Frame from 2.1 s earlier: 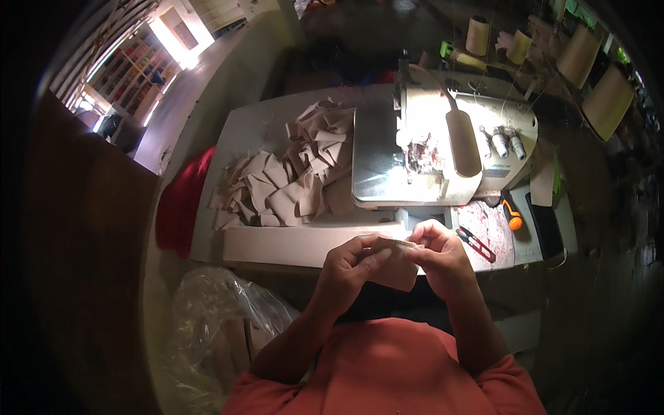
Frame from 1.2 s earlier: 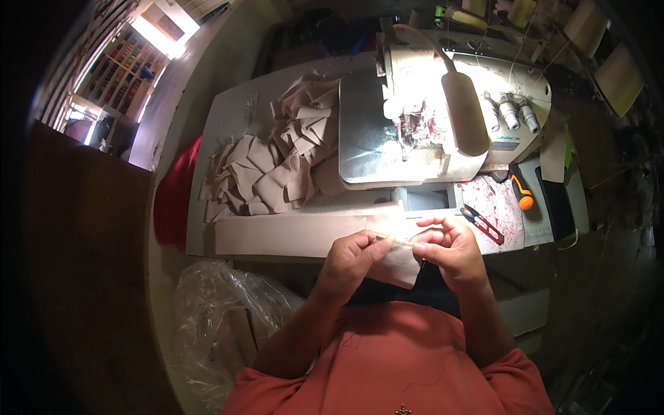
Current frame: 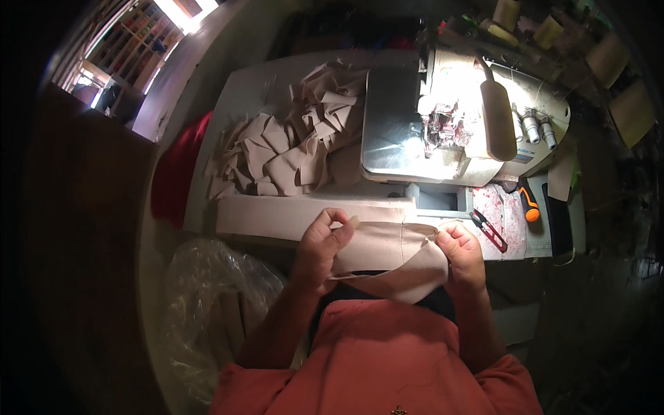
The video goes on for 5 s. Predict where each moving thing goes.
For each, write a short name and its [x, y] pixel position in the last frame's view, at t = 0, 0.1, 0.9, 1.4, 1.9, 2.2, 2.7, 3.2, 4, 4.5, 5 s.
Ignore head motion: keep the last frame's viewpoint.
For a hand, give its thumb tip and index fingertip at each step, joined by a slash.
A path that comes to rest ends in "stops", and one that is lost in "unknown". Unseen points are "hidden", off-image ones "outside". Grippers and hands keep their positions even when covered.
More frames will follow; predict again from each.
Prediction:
beige fabric strip: [389, 259] [387, 257] [364, 235] [284, 126] [284, 126] [284, 126] [284, 126] [284, 126] [284, 126] [284, 126] hidden
beige fabric strip: [301, 216] [301, 216] [301, 216] [301, 216] [308, 219] [305, 220] [302, 220] [304, 220] [387, 235] [389, 195] [401, 180]
left hand: [349, 226]/[345, 222] [343, 225]/[339, 220] [315, 188]/[316, 184] [396, 216]/[386, 206] [393, 219]/[394, 213] [391, 219]/[391, 209] [361, 266]/[381, 259] [208, 211]/[222, 190] [398, 215]/[396, 214] [405, 167]/[405, 159] [409, 153]/[412, 148]

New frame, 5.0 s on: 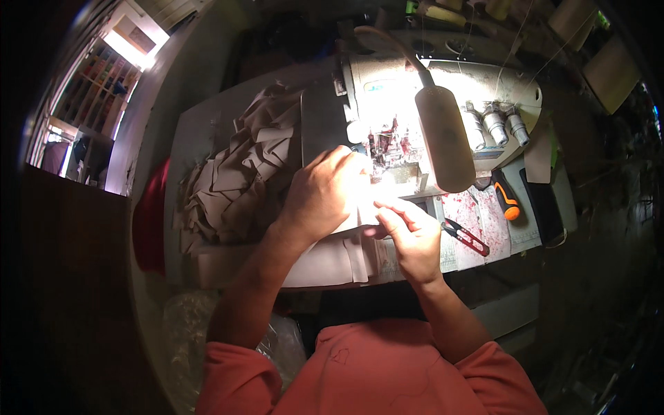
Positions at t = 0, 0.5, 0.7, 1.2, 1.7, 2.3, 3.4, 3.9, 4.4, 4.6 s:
beige fabric strip: [358, 207] [321, 166] [323, 106] [304, 108] stops
beige fabric strip: [301, 265] [301, 265] [301, 265] [284, 262] [275, 261] [377, 273] [358, 269] [356, 228] [355, 213] [356, 210]
left hand: [359, 180]/[360, 174] [345, 148]/[353, 137] [331, 105]/[340, 91] [345, 310]/[349, 304] [246, 266]/[235, 232] [381, 290]/[362, 226] [351, 247]/[361, 240] [360, 201]/[367, 188] [363, 184]/[364, 174] [350, 175]/[350, 152]
right hand: [381, 216]/[376, 202] [395, 236]/[392, 226] [359, 263]/[369, 253] [367, 254]/[377, 254] [392, 251]/[381, 248] [381, 278]/[377, 264] [388, 267]/[395, 247] [380, 231]/[387, 210] [380, 220]/[377, 204] [381, 217]/[376, 202]

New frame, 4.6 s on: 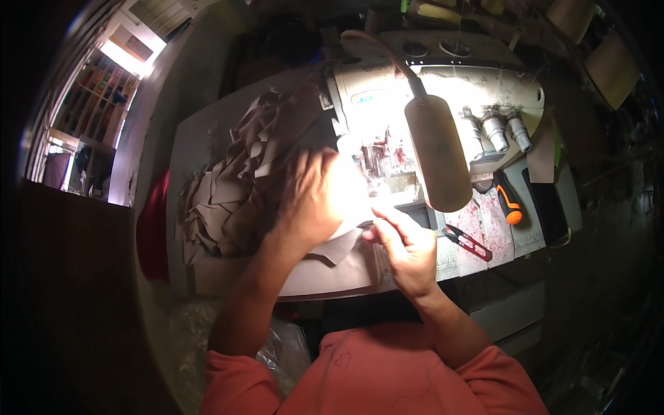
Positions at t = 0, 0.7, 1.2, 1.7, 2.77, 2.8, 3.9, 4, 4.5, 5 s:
beige fabric strip: [351, 223] [309, 126] [309, 126] [309, 126] [309, 126] [309, 126] hidden hidden hidden hidden
beige fabric strip: [303, 278] [303, 278] [270, 288] [352, 281] [357, 234] [357, 236] [288, 120] [284, 131] [273, 122] [262, 185]
left hand: [344, 186]/[342, 162] [250, 166]/[238, 156] [261, 291]/[285, 266] [373, 306]/[342, 257] [359, 212]/[362, 202] [356, 213]/[361, 203] [282, 97]/[278, 80] [292, 116]/[290, 100] [340, 88]/[343, 74] [186, 183]/[175, 178]
right hand: [377, 228]/[372, 212] [367, 253]/[375, 239] [374, 266]/[374, 250] [380, 269]/[364, 267] [378, 243]/[379, 232] [379, 244]/[379, 233] [370, 253]/[375, 240] [371, 250]/[378, 241] [344, 194]/[332, 179] [374, 248]/[381, 241]

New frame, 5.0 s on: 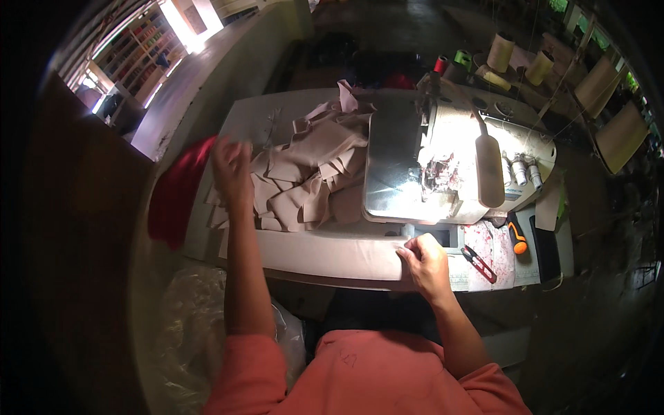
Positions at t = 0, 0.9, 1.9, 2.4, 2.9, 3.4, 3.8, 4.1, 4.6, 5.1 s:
beige fabric strip: [316, 256] [319, 257] [389, 272] [400, 265] [385, 259] [393, 253] [395, 230] [394, 224] [370, 172] [376, 134]
left hand: [255, 147]/[243, 140] [372, 286]/[370, 279] [398, 277]/[395, 238] [400, 252]/[393, 249] [393, 243]/[390, 242] [408, 224]/[400, 223] [395, 217]/[403, 212] [407, 199]/[410, 191] [395, 137]/[402, 119] [375, 147]/[374, 132]
right hand: [403, 252]/[412, 247] [383, 257]/[387, 249] [409, 274]/[399, 264] [404, 271]/[404, 244] [406, 267]/[407, 233] [414, 260]/[416, 229] [409, 244]/[409, 235] [417, 230]/[411, 219] [427, 246]/[422, 237] [403, 256]/[410, 253]

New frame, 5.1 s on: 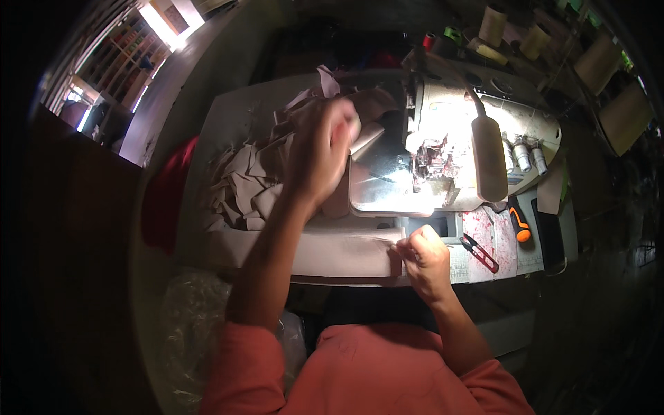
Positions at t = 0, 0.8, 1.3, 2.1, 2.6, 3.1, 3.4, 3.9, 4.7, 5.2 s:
beige fabric strip: [316, 254] [301, 256] [366, 254] [381, 243] [383, 212] [357, 141] [353, 90] [343, 109] stops
beige fabric strip: hidden hidden [325, 256] [325, 256] [325, 256] [325, 256] [325, 256] [305, 262] [387, 262] [390, 267]
left hand: [357, 134]/[355, 118] [317, 289]/[340, 280] [377, 281]/[370, 238] [398, 220]/[392, 216] [398, 200]/[401, 185] [384, 134]/[390, 112] [358, 81]/[353, 60] [360, 303]/[381, 287] [397, 292]/[386, 242] [393, 253]/[391, 247]
right hand: [397, 250]/[404, 247] [394, 257]/[394, 244] [399, 249]/[387, 247] [409, 254]/[405, 241] [410, 226]/[406, 212] [421, 232]/[413, 223] [398, 242]/[402, 232] [395, 260]/[399, 246] [413, 252]/[396, 247] [401, 272]/[397, 260]

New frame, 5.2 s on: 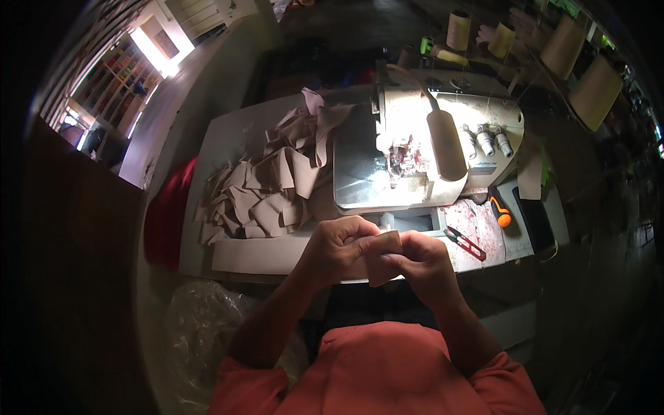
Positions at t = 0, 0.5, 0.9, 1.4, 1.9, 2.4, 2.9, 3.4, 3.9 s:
beige fabric strip: [378, 257] [369, 246] [371, 242] [370, 221] [374, 207] [355, 180] [327, 128] stops
beige fabric strip: [275, 255] [275, 255] [275, 255] [275, 255] [275, 255] [275, 255] [275, 255] [294, 254] [287, 252]
left hand: [377, 240]/[376, 237] [372, 228]/[372, 226] [366, 225]/[370, 218] [382, 193]/[380, 187] [381, 194]/[384, 183] [362, 176]/[369, 167] [336, 160]/[337, 150] [373, 244]/[368, 240] [361, 276]/[359, 265]
right hand: [387, 259]/[382, 248] [389, 247]/[389, 231] [389, 246]/[385, 237] [394, 225]/[390, 217] [396, 218]/[388, 207] [400, 226]/[393, 216] [384, 241]/[392, 237] [400, 240]/[403, 233] [374, 249]/[377, 238]

